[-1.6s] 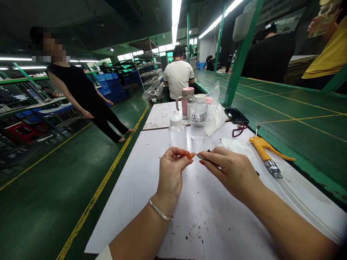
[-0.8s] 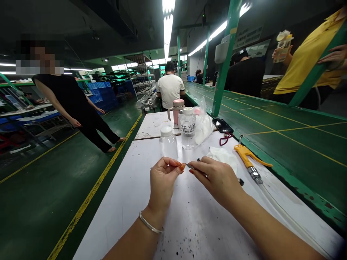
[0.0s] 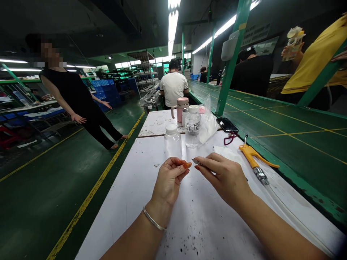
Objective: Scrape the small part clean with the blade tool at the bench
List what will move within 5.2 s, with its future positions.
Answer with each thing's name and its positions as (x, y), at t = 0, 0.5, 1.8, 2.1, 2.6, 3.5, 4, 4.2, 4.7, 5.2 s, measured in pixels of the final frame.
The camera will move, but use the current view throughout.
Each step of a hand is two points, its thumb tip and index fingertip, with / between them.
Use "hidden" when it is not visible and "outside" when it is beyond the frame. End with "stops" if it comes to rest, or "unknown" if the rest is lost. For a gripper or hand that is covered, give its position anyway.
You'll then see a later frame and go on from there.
small metal blade tool: (196, 162) (192, 168) (196, 167) (196, 167) (195, 166) (195, 168) (195, 167) (196, 164) (196, 167) (200, 160)
left hand: (189, 163)/(181, 163) (185, 162)/(179, 163) (190, 165)/(186, 164) (190, 165)/(187, 164) (189, 165)/(183, 163) (189, 165)/(189, 165) (190, 165)/(185, 161) (191, 165)/(185, 161) (190, 163)/(184, 157) (183, 158)/(181, 155)
right hand: (197, 164)/(193, 161) (193, 171)/(189, 170) (197, 168)/(194, 167) (198, 168)/(193, 166) (198, 168)/(194, 167) (198, 170)/(194, 169) (199, 169)/(194, 168) (199, 168)/(195, 166) (198, 171)/(194, 170) (202, 164)/(198, 162)

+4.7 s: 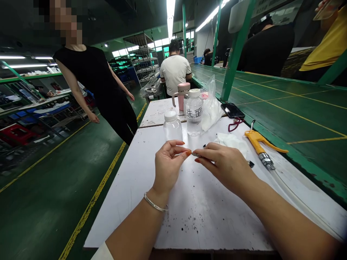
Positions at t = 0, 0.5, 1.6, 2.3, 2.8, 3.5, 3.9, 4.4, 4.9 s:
small metal blade tool: (196, 155) (201, 148) (199, 147) (201, 147) (202, 147) (202, 147) (203, 147) (206, 141) (201, 148)
left hand: (190, 150)/(183, 144) (182, 145)/(180, 142) (181, 144)/(189, 142) (188, 148)/(196, 144) (190, 148)/(197, 145) (190, 149)/(197, 145) stops
right hand: (199, 158)/(195, 158) (203, 151)/(199, 150) (199, 151)/(195, 148) (200, 150)/(196, 148) (202, 149)/(198, 149) (203, 148)/(199, 147) (203, 149)/(200, 147) (208, 144)/(204, 140) (201, 150)/(198, 149)

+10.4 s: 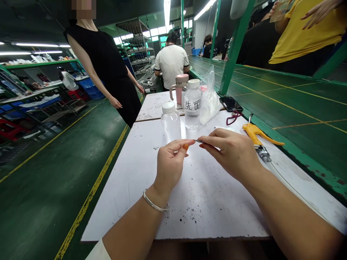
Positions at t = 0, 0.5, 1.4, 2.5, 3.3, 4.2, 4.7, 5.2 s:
small metal blade tool: (201, 142) (200, 141) (201, 142) (200, 144) (200, 143) (199, 141) (201, 140) (210, 132)
left hand: (189, 143)/(197, 141) (188, 143)/(195, 142) (189, 144)/(190, 145) (184, 139)/(188, 141) (181, 140)/(187, 138) (188, 142)/(194, 137) (192, 144)/(196, 136) (199, 149)/(205, 143)
right hand: (203, 144)/(199, 142) (203, 142)/(198, 140) (200, 144)/(195, 141) (199, 147)/(193, 143) (199, 146)/(194, 143) (200, 145)/(195, 144) (200, 144)/(196, 143) (209, 136)/(205, 136)

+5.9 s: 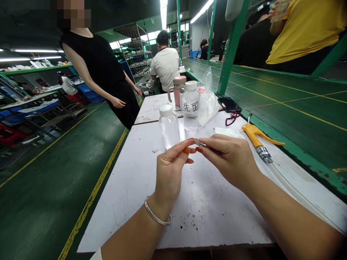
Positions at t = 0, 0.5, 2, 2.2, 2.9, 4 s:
small metal blade tool: (200, 144) (201, 143) (195, 145) (193, 149) (193, 153) (192, 157)
left hand: (190, 148)/(194, 141) (191, 148)/(195, 141) (187, 145)/(188, 147) (185, 144)/(187, 148) (190, 148)/(192, 154) (186, 150)/(189, 158)
right hand: (199, 146)/(195, 147) (201, 145)/(197, 146) (196, 148)/(193, 155) (195, 150)/(192, 165) (196, 153)/(199, 174) (192, 158)/(196, 180)

